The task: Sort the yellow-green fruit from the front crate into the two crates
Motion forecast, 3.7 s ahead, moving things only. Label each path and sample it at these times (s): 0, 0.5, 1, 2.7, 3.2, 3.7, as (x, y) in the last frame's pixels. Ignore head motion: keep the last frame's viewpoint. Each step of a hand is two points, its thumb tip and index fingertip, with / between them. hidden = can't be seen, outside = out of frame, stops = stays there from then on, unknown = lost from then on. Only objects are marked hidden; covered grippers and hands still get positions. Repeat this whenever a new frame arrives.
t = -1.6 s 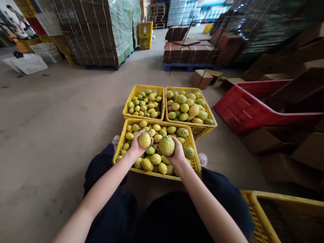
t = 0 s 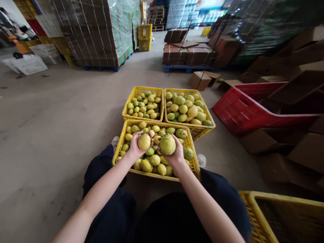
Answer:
small yellow lemon: (144, 142) (152, 175) hidden hidden hidden hidden
large yellow-green lemon: (168, 144) (180, 140) (188, 139) hidden hidden hidden
left hand: (143, 133)/(149, 131) (158, 170)/(163, 170) (144, 99)/(143, 101) (148, 139)/(145, 137) (145, 142)/(142, 141) (141, 151)/(139, 147)
right hand: (170, 135)/(163, 135) (184, 132)/(180, 129) (193, 132)/(189, 129) (196, 100)/(198, 101) (206, 117)/(212, 113) (156, 170)/(151, 157)

